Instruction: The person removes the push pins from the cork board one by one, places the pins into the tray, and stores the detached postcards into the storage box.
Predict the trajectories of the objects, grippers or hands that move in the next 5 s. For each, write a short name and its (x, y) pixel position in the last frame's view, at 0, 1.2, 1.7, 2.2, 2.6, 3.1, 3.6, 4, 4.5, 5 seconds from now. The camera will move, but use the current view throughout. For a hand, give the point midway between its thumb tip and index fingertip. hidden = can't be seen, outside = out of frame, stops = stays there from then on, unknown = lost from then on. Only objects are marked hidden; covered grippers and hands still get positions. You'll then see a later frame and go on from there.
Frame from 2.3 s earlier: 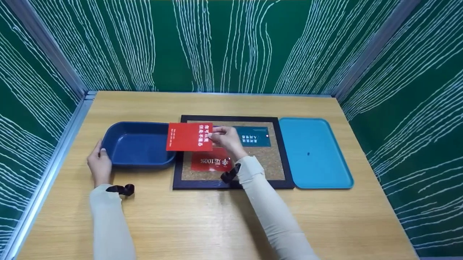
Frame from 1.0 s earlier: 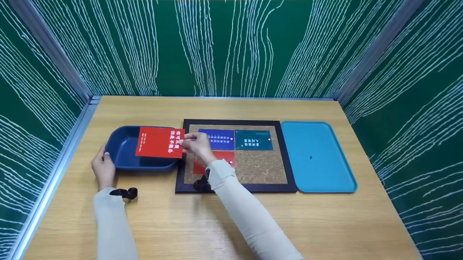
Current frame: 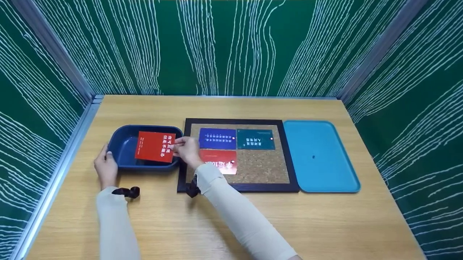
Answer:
red postcard with white text: (156, 147) (156, 152) (155, 153) (161, 154) stops
right hand: (181, 144) (183, 144) (184, 146) (184, 146) (188, 146) (201, 145) (222, 147) (234, 149) (241, 151) (245, 153)

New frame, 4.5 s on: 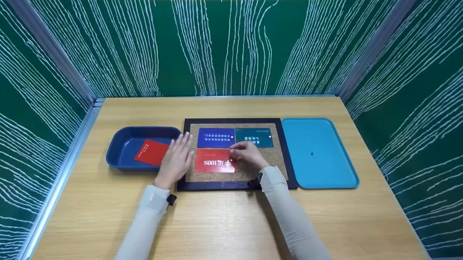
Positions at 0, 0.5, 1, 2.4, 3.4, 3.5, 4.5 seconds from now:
left hand: (203, 142) (220, 154) (227, 158) unknown
right hand: (239, 149) (243, 151) (244, 153) (241, 156) (241, 159) stops

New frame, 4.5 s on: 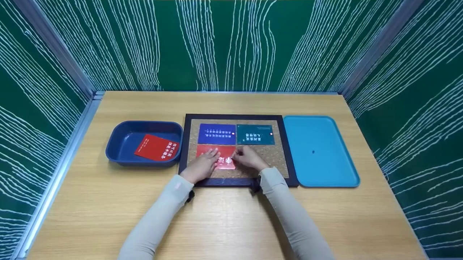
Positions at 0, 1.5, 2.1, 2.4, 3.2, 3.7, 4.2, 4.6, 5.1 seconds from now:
small metal push pin: (232, 157) (233, 157) (238, 153) (243, 151) (259, 151) (271, 151) (281, 151) (290, 151) (297, 152)
right hand: (243, 157) (242, 156) (249, 152) (253, 150) (269, 150) (282, 149) (292, 150) (300, 150) (308, 151)

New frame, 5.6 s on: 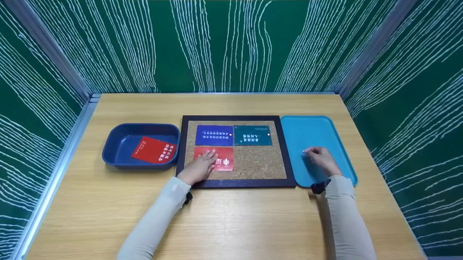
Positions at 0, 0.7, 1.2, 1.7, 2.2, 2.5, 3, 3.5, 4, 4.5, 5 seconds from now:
small metal push pin: (304, 152) (313, 151) stops
right hand: (314, 150) (325, 150) (326, 151) (325, 152) (326, 153) (327, 152) (328, 150) (328, 141) (317, 136) (301, 136) (288, 135)

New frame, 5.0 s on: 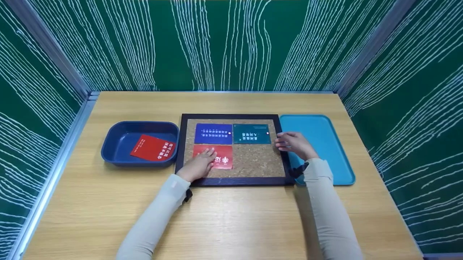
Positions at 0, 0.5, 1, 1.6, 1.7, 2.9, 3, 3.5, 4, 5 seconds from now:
right hand: (287, 133) (274, 134) (263, 138) (252, 142) (250, 143) (246, 145) (246, 145) (245, 146) (245, 147) (240, 149)

